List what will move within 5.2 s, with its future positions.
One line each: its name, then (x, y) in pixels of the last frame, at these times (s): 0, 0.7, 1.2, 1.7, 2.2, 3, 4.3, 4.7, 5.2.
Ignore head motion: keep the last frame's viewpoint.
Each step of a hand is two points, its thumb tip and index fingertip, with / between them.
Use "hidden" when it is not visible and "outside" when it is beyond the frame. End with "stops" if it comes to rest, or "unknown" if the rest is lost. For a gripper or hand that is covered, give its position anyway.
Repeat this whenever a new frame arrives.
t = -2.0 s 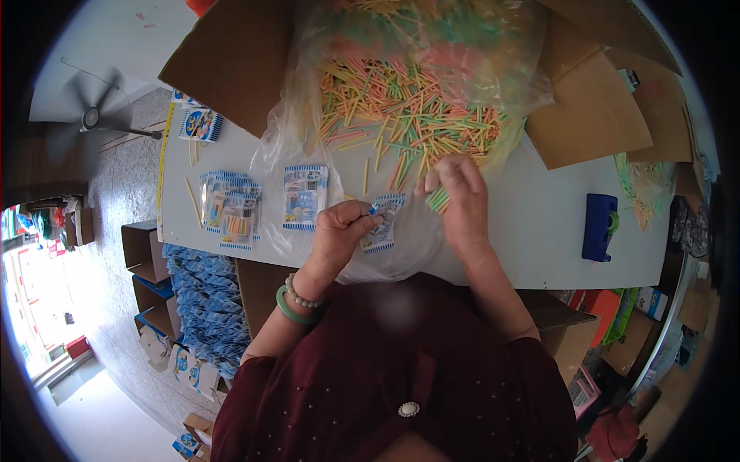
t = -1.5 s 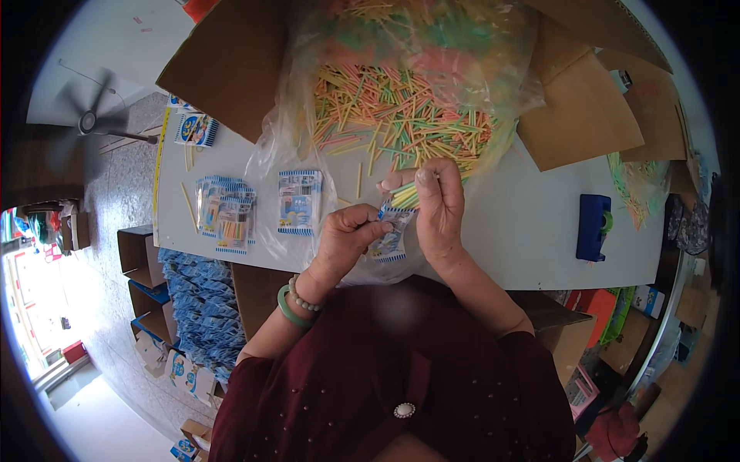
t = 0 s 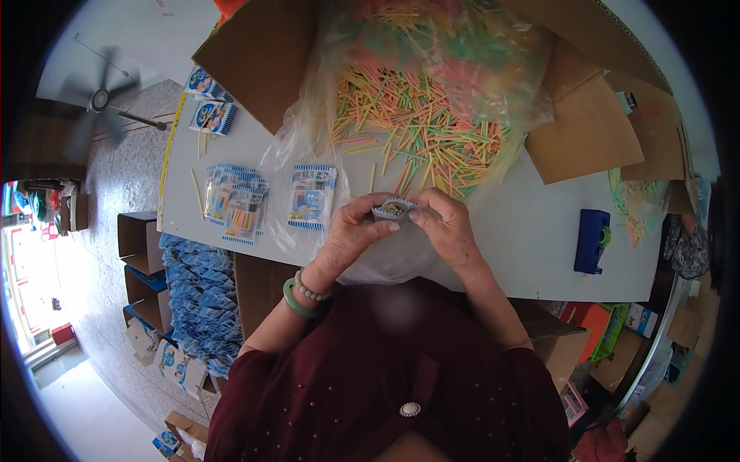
blue and clear candy packet: (394, 210) (286, 210) (240, 178) (253, 201) stops
bundle of colorful candy sticks: hidden hidden hidden hidden hidden (460, 140) (406, 210) (404, 210) (399, 213)
left hand: (394, 223)/(396, 199) (285, 220)/(282, 216) (283, 196)/(264, 181) (327, 205)/(317, 191) (421, 253)/(442, 234) (406, 242)/(415, 226) (396, 212)/(401, 196) (318, 201)/(289, 190) (295, 197)/(287, 201)
right hand: (414, 213)/(412, 204) (368, 239)/(364, 236) (439, 203)/(437, 195) (450, 186)/(462, 156) (457, 179)/(460, 150) (445, 145)/(451, 134) (393, 211)/(395, 195) (399, 209)/(401, 204) (393, 214)/(392, 206)

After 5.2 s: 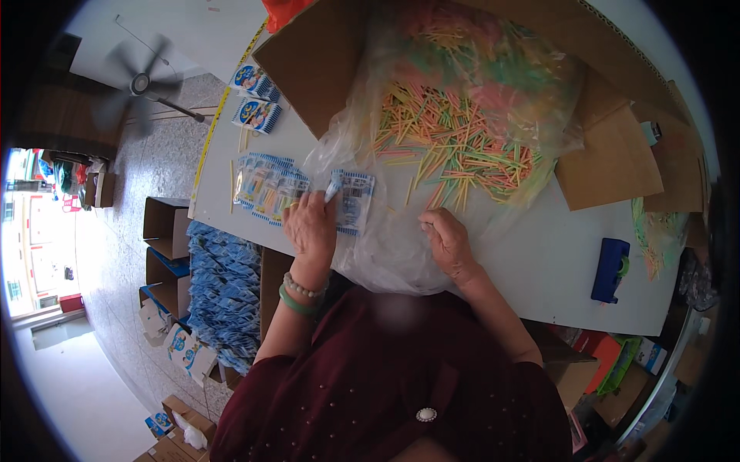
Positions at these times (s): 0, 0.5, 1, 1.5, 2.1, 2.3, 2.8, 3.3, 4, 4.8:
blue and clear candy packet: (339, 194) (419, 214) (419, 229) (422, 227) (431, 239) (429, 236) (438, 242) (425, 227) (429, 223) (391, 231)
bundle of colorful candy sticks: (429, 226) (441, 221) (445, 224) (469, 211) (452, 220) (452, 218) (442, 222) (447, 219) (429, 221) hidden
left hand: (330, 201)/(322, 203) (411, 226)/(406, 222) (413, 231)/(406, 233) (410, 233)/(406, 231) (426, 236)/(422, 238) (423, 236)/(420, 237) (430, 238)/(429, 234) (422, 225)/(430, 222) (423, 235)/(429, 222) (376, 235)/(378, 233)
right hand: (424, 227)/(423, 218) (423, 224)/(423, 214) (423, 226)/(425, 217) (480, 190)/(477, 188) (472, 200)/(470, 205) (477, 196)/(472, 202) (450, 205)/(445, 213) (441, 224)/(436, 214) (444, 228)/(445, 222) (395, 245)/(395, 236)

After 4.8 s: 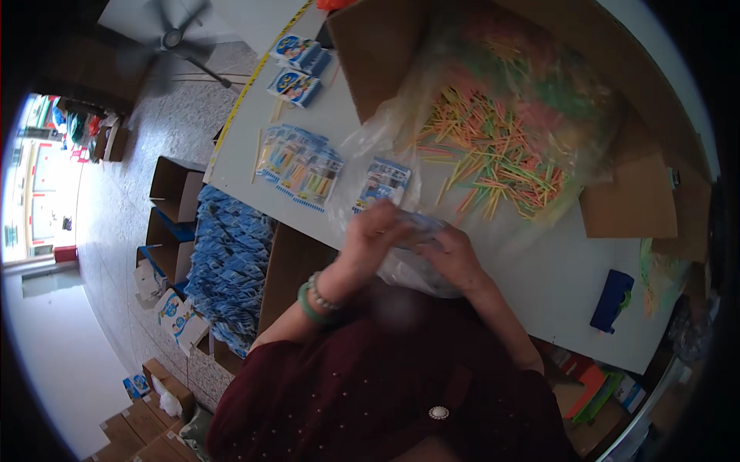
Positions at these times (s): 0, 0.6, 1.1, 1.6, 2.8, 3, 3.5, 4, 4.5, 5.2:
blue and clear candy packet: (419, 228) (319, 187) stops
bundle of colorful candy sticks: hidden hidden hidden hidden hidden hidden hidden hidden (475, 174) (474, 158)
left hand: (403, 229)/(406, 228) (444, 261)/(459, 246) (444, 270)/(470, 258) (438, 277)/(467, 265) (449, 277)/(473, 267) (441, 275)/(466, 263) stops
right hand: (419, 242)/(420, 233) (495, 204)/(485, 180) (491, 199)/(480, 177) (474, 188)/(465, 163) (467, 154)/(467, 138) (451, 164)/(459, 140) (463, 160)/(467, 147) (485, 147)/(489, 138) (470, 180)/(491, 172) (482, 163)/(488, 158)

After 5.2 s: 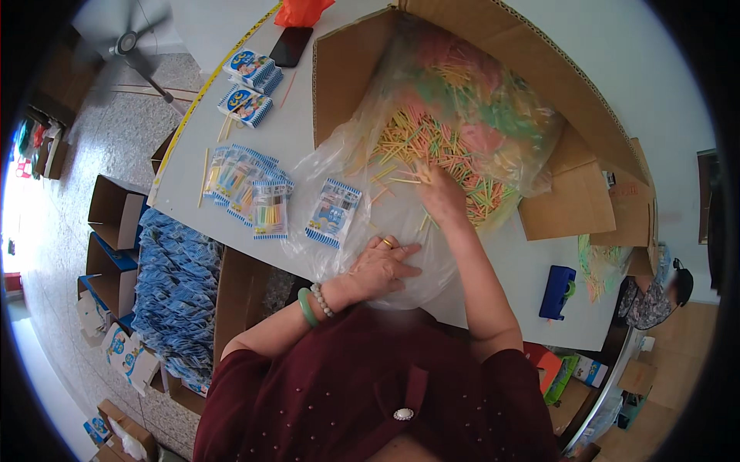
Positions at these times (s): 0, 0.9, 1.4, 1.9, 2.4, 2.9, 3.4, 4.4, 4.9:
bundle of colorful candy sticks: (417, 176) (421, 225) (401, 233) (397, 247) (367, 207) (380, 198) (404, 236) (418, 244) (399, 250)
left hand: (396, 288)/(418, 275) (422, 234)/(432, 207) (397, 230)/(404, 218) (368, 262)/(375, 237) (374, 271)/(377, 239) (376, 272)/(382, 242) (386, 244)/(385, 212) (332, 216)/(311, 194) (315, 203)/(304, 207)
right hand: (425, 180)/(430, 175) (407, 233)/(406, 225) (396, 240)/(401, 231) (402, 246)/(407, 242) (373, 214)/(376, 202) (390, 201)/(388, 197) (389, 239)/(391, 234) (404, 244)/(408, 234) (399, 250)/(398, 242)

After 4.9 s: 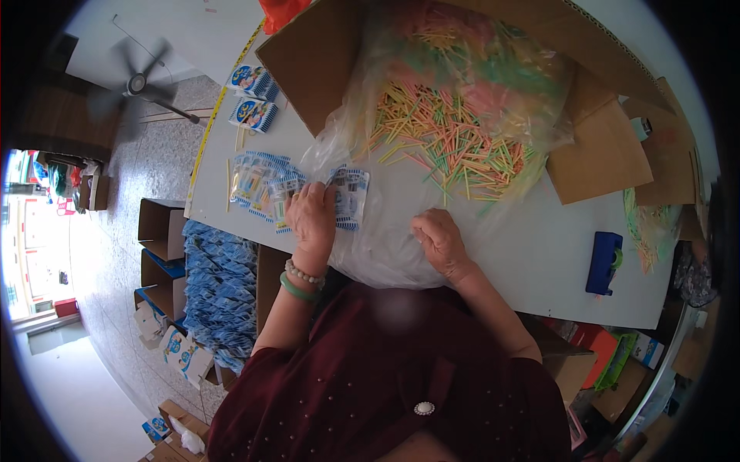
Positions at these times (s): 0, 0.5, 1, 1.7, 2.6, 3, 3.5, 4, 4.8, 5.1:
blue and clear candy packet: (346, 196) (407, 211) (413, 215) (412, 217) (422, 233) (418, 213) (413, 218) (325, 233) (279, 200) (275, 191)
bundle of colorful candy sticks: (420, 228) (433, 204) (432, 211) (454, 209) (444, 208) (439, 208) hidden hidden hidden hidden
left hand: (333, 191)/(322, 197) (404, 208)/(391, 219) (411, 219)/(397, 223) (406, 218)/(385, 222) (427, 224)/(430, 218) (409, 215)/(419, 212) (412, 220)/(416, 207) (352, 231)/(351, 228) (277, 195)/(266, 195) (283, 187)/(274, 191)
right hand: (421, 228)/(417, 220) (416, 207)/(420, 195) (419, 220)/(425, 217) (454, 205)/(456, 205) (432, 209)/(424, 201) (438, 221)/(436, 209) (428, 225)/(429, 218) (376, 245)/(376, 241) (333, 243)/(330, 237) (310, 234)/(301, 218)

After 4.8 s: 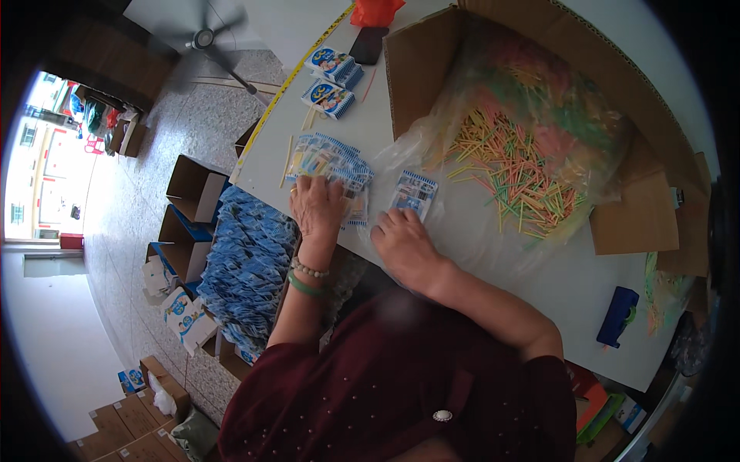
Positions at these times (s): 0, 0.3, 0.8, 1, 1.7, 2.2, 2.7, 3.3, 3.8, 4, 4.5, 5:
stack of filled candy packets: (328, 170) (328, 167) (329, 168) (323, 161) (331, 169) (327, 165) (330, 167) (319, 176) (319, 188) (317, 189) (325, 184) (345, 308)
left hand: (335, 185)/(324, 182) (343, 178)/(333, 181) (337, 190)/(326, 177) (340, 186)/(327, 171) (309, 155)/(299, 158) (316, 155)/(306, 156) (322, 168)/(306, 159) (316, 187)/(314, 161) (324, 210)/(315, 176) (324, 207)/(318, 182) (341, 205)/(322, 178) (360, 323)/(350, 295)
right hand: (385, 246)/(384, 239) (362, 232)/(356, 214) (364, 232)/(363, 217) (360, 231)/(356, 217) (338, 194)/(355, 195) (329, 181)/(358, 168) (330, 182)/(354, 158) (334, 189)/(342, 155) (337, 199)/(327, 159) (332, 203)/(326, 170) (332, 197)/(331, 175) (356, 319)/(352, 287)

